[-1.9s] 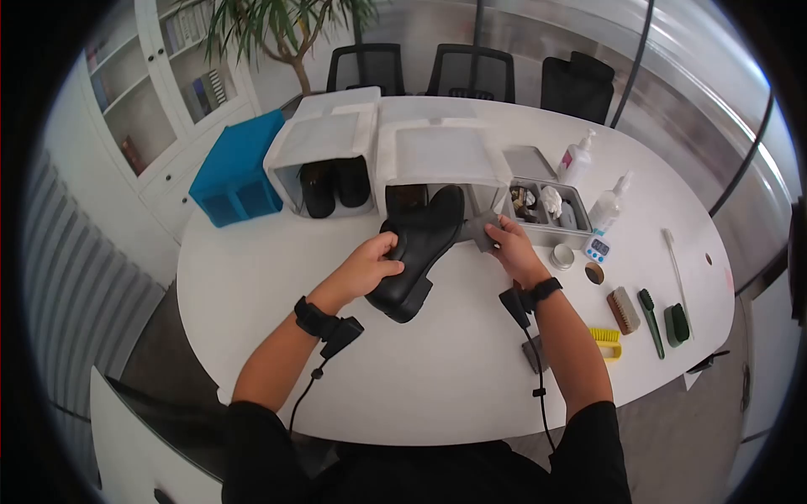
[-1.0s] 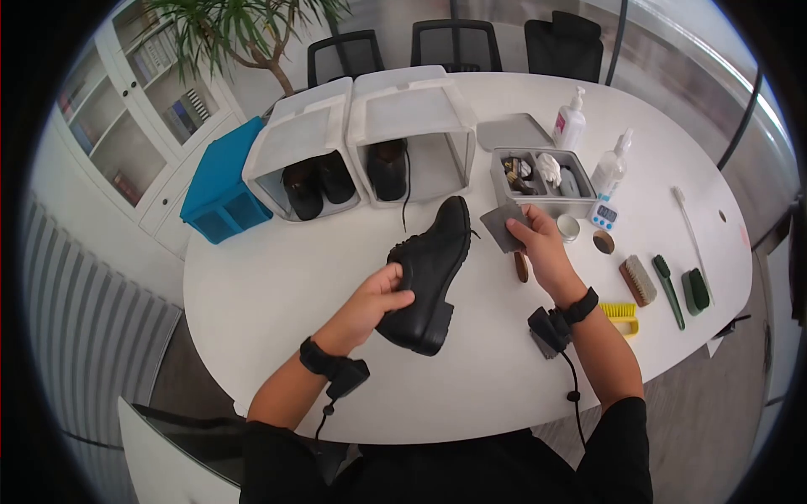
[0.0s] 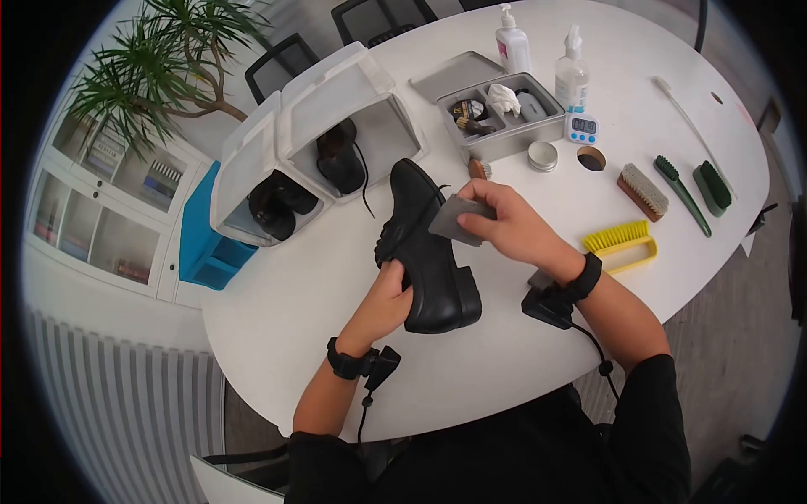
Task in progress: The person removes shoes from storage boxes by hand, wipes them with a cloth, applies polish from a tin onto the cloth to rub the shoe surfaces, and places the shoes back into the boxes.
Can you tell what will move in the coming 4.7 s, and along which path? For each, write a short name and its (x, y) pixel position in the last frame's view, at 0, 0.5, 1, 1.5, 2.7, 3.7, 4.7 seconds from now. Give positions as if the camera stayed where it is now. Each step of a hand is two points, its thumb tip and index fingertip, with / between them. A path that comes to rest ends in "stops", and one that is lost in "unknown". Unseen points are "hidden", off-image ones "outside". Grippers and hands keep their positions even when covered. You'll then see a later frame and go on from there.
black leather lace-up shoe: (421, 252) (430, 238) (441, 239) (428, 233) hidden (257, 260) (227, 234)
gray polishing cloth: (459, 219) (459, 177) (366, 212) (427, 220) (442, 97) (440, 100) (360, 250)
left hand: (417, 274)/(423, 257) (437, 279)/(436, 260) (448, 266)/(444, 241) (428, 246)/(427, 239) unknown
right hand: (463, 216)/(459, 209) (463, 167)/(447, 171) (366, 193)/(355, 188) (431, 205)/(420, 202) (453, 89)/(441, 80) (454, 88)/(444, 90) (371, 236)/(340, 220)

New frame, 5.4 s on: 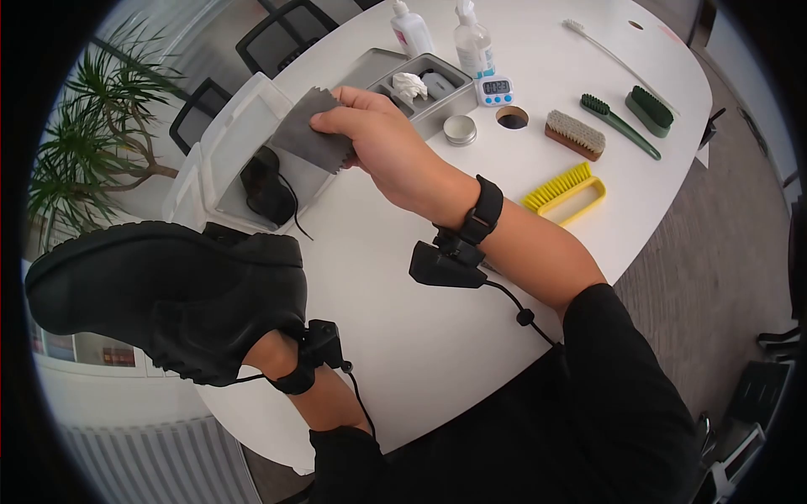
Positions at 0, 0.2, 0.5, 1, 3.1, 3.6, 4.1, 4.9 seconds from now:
black leather lace-up shoe: (174, 296) (177, 289) (181, 281) (191, 269) (287, 174) (295, 168) (299, 167) (289, 169)
gray polishing cloth: (311, 131) (312, 130) (313, 125) (312, 124) (304, 77) (282, 139) (288, 116) (282, 154)
left hand: (236, 256)/(218, 230) (247, 252)/(227, 226) (272, 257)/(248, 229) (289, 259)/(262, 230) (344, 232)/(319, 208) (340, 225)/(316, 191) (338, 220)/(308, 189) (331, 206)/(302, 172)
right hand: (314, 117)/(301, 120) (313, 116)/(304, 119) (311, 115)/(304, 113) (309, 117)/(309, 117) (323, 90)/(300, 32) (341, 140)/(259, 128) (346, 123)/(255, 93) (345, 140)/(257, 131)

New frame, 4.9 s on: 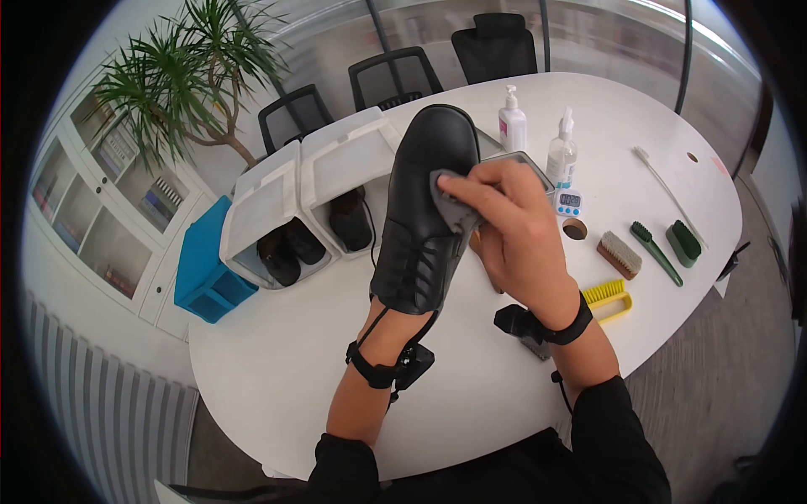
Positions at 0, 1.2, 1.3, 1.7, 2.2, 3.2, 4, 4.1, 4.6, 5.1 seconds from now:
black leather lace-up shoe: (422, 212) (422, 213) (430, 216) (465, 231) (433, 220) (432, 221) (442, 270) (433, 292) (408, 348) (365, 302)
gray polishing cloth: (454, 204) (489, 189) (514, 171) (521, 167) (458, 223) (478, 220) (531, 270) (543, 268) (497, 348) (439, 307)
left hand: (445, 255)/(431, 219) (430, 274)/(419, 241) (436, 265)/(427, 235) (450, 265)/(444, 235) (452, 262)/(443, 225) (461, 260)/(459, 225) (457, 319)/(449, 286) (445, 348)/(437, 313) (430, 415)/(418, 383) (400, 353)/(368, 311)
right hand: (496, 215)/(451, 181) (510, 208)/(473, 167) (531, 192)/(500, 147) (541, 187)/(513, 144) (498, 230)/(450, 199) (507, 235)/(462, 197) (562, 284)/(512, 243) (573, 280)/(524, 236) (534, 335)/(440, 347) (476, 302)/(394, 295)

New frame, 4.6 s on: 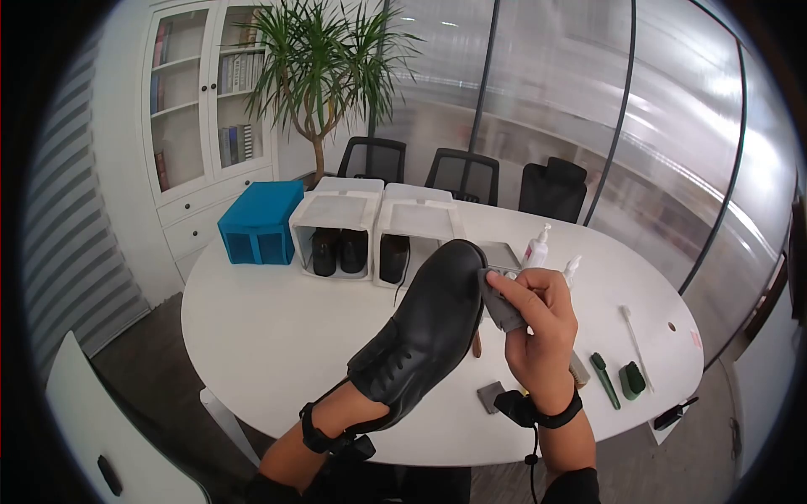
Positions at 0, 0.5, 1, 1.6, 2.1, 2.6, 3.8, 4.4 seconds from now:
black leather lace-up shoe: (422, 334) (404, 300) (386, 309) (370, 308) (382, 307) (400, 278) (418, 251) (423, 257)
gray polishing cloth: (502, 302) (467, 300) (446, 317) (424, 330) (431, 348) (445, 343) (445, 304) (447, 313)
left hand: (411, 388)/(415, 362) (408, 342)/(401, 306) (398, 350)/(389, 307) (387, 345)/(379, 313) (392, 329)/(389, 300) (407, 299)/(403, 273) (420, 276)/(428, 252) (426, 280)/(429, 257)
right hand: (514, 316)/(490, 278) (483, 312)/(454, 279) (468, 330)/(438, 295) (445, 344)/(408, 308) (453, 358)/(417, 332) (469, 349)/(435, 325) (463, 316)/(439, 285) (468, 322)/(442, 292)

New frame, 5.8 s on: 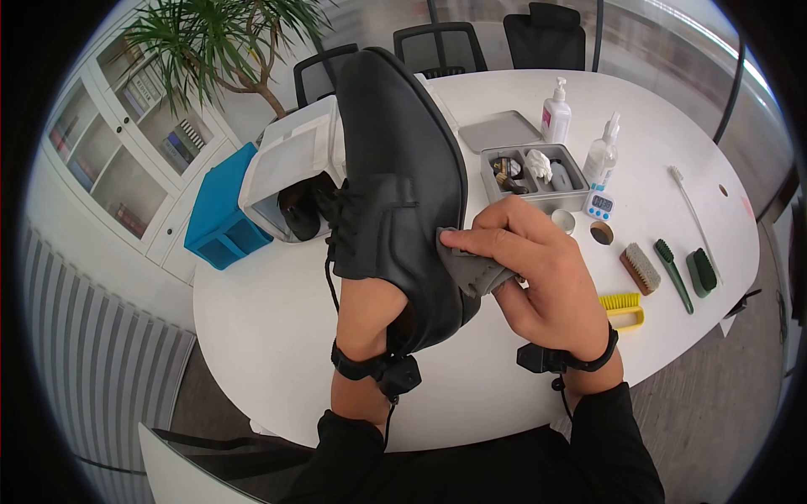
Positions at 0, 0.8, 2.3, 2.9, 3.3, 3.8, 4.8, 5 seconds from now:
black leather lace-up shoe: (403, 204) (363, 215) (374, 227) (378, 229) (391, 231) (396, 228) (414, 228) (409, 226)
gray polishing cloth: (474, 267) (462, 290) (466, 269) (471, 281) (471, 274) (479, 256) (504, 224) (495, 229)
left hand: (412, 241)/(399, 200) (355, 229)/(346, 211) (335, 236)/(344, 207) (330, 229)/(352, 208) (352, 239)/(367, 216) (368, 235)/(379, 206) (413, 252)/(392, 215) (417, 251)/(395, 211)
right hand: (509, 277)/(458, 242) (492, 295)/(447, 269) (505, 270)/(450, 252) (520, 283)/(449, 263) (522, 274)/(452, 253) (513, 258)/(464, 231) (532, 234)/(490, 192) (524, 242)/(480, 198)

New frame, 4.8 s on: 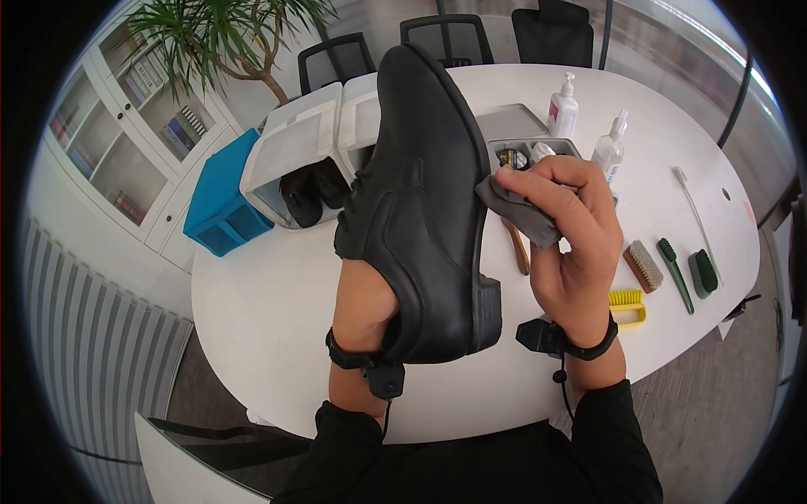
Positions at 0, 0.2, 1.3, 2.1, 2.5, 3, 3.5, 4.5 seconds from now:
black leather lace-up shoe: (422, 214) (418, 212) (405, 210) (375, 206) (339, 206) (324, 218) (289, 234) (325, 256)
gray polishing cloth: (518, 212) (509, 217) (492, 238) (480, 260) (471, 266) (467, 270) (439, 295) (424, 326)
left hand: (421, 238)/(399, 201) (425, 238)/(403, 197) (405, 227)/(393, 193) (373, 214)/(359, 191) (307, 216)/(314, 198) (280, 224)/(301, 189) (273, 261)/(285, 222) (300, 265)/(295, 222)
right hand: (544, 224)/(506, 178) (536, 232)/(495, 184) (528, 244)/(475, 211) (518, 259)/(467, 240) (508, 266)/(458, 249) (501, 274)/(450, 249) (474, 295)/(416, 267) (446, 322)/(391, 310)

